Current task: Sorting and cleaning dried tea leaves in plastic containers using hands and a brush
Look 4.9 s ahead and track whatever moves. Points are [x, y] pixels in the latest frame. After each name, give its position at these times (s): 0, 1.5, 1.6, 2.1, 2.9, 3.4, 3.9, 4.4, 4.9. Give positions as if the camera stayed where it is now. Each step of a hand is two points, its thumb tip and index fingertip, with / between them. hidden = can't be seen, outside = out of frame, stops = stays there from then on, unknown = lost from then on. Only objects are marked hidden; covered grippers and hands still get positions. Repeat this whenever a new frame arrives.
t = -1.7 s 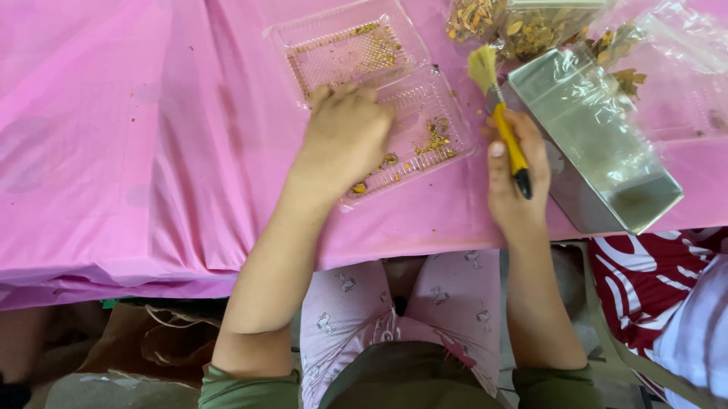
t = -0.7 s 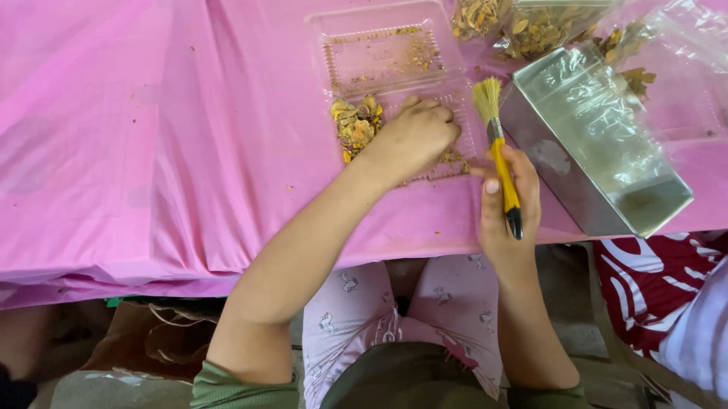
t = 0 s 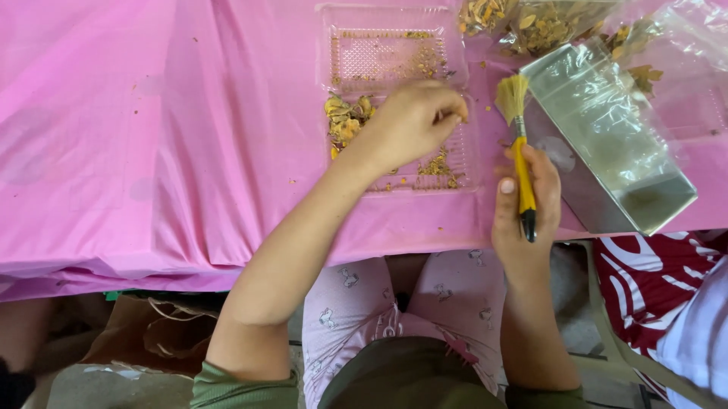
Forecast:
yellow-handled paintbrush: [521, 155] [547, 184] [549, 184] [516, 191] [571, 190] [569, 192] [509, 203] [546, 162] [428, 45]
left hand: [453, 121]/[458, 118] [437, 143]/[435, 141] [440, 139]/[440, 134] [437, 117]/[439, 117] [438, 179]/[443, 174] [453, 171]/[452, 174] [454, 121]/[453, 121] [334, 142]/[339, 142] [319, 61]/[315, 75]
right hand: [508, 182]/[522, 150] [560, 202]/[564, 180] [559, 204]/[562, 181] [527, 203]/[525, 183] [590, 205]/[589, 185] [586, 207]/[584, 187] [525, 206]/[520, 192] [556, 175]/[557, 152] [432, 67]/[426, 35]

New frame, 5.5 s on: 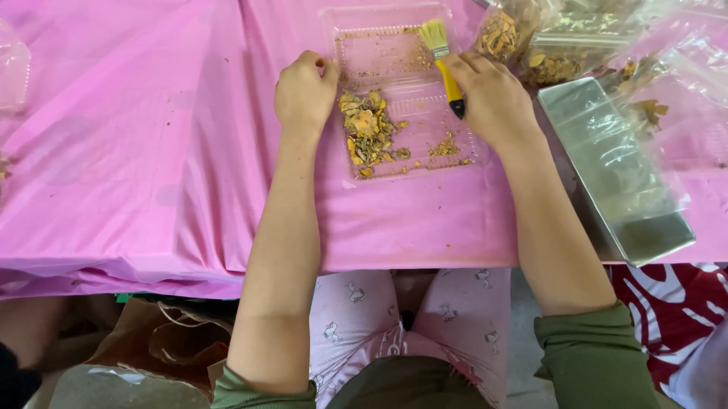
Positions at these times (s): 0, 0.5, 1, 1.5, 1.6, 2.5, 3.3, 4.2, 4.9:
small clear zip bag: [620, 153] [620, 153] [643, 147] [692, 139] [670, 137] hidden [383, 89] [359, 112] [365, 100]
left hand: [329, 64]/[321, 69] [328, 63]/[314, 60] [324, 45]/[307, 33] [346, 41]/[341, 19] [347, 41]/[342, 18] [379, 61]/[380, 44] [388, 113]/[417, 50] [364, 153]/[406, 88] [386, 121]/[394, 101]
right hand: [480, 94]/[449, 55] [666, 105]/[688, 75] [666, 165]/[673, 157] outside/[714, 141] outside/[717, 141] unknown

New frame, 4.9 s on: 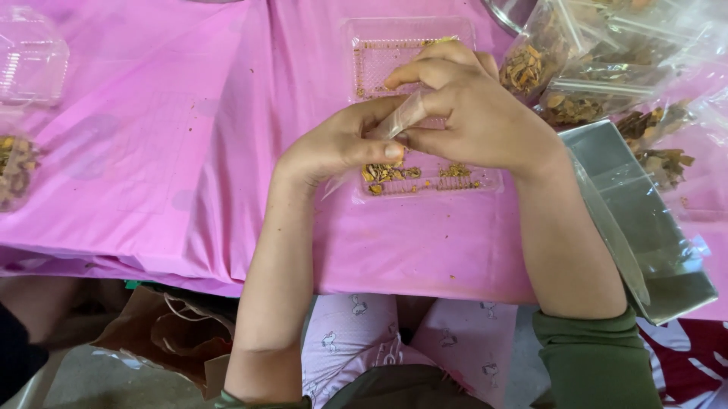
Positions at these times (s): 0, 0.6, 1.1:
small clear zip bag: [384, 130] [337, 93] [350, 116]
dried tea leaf piece: hidden [374, 141] [390, 114]
left hand: [403, 156]/[414, 133] [354, 110]/[352, 65] [361, 149]/[351, 76]
right hand: [407, 142]/[394, 134] [420, 93]/[410, 74] [396, 105]/[408, 113]

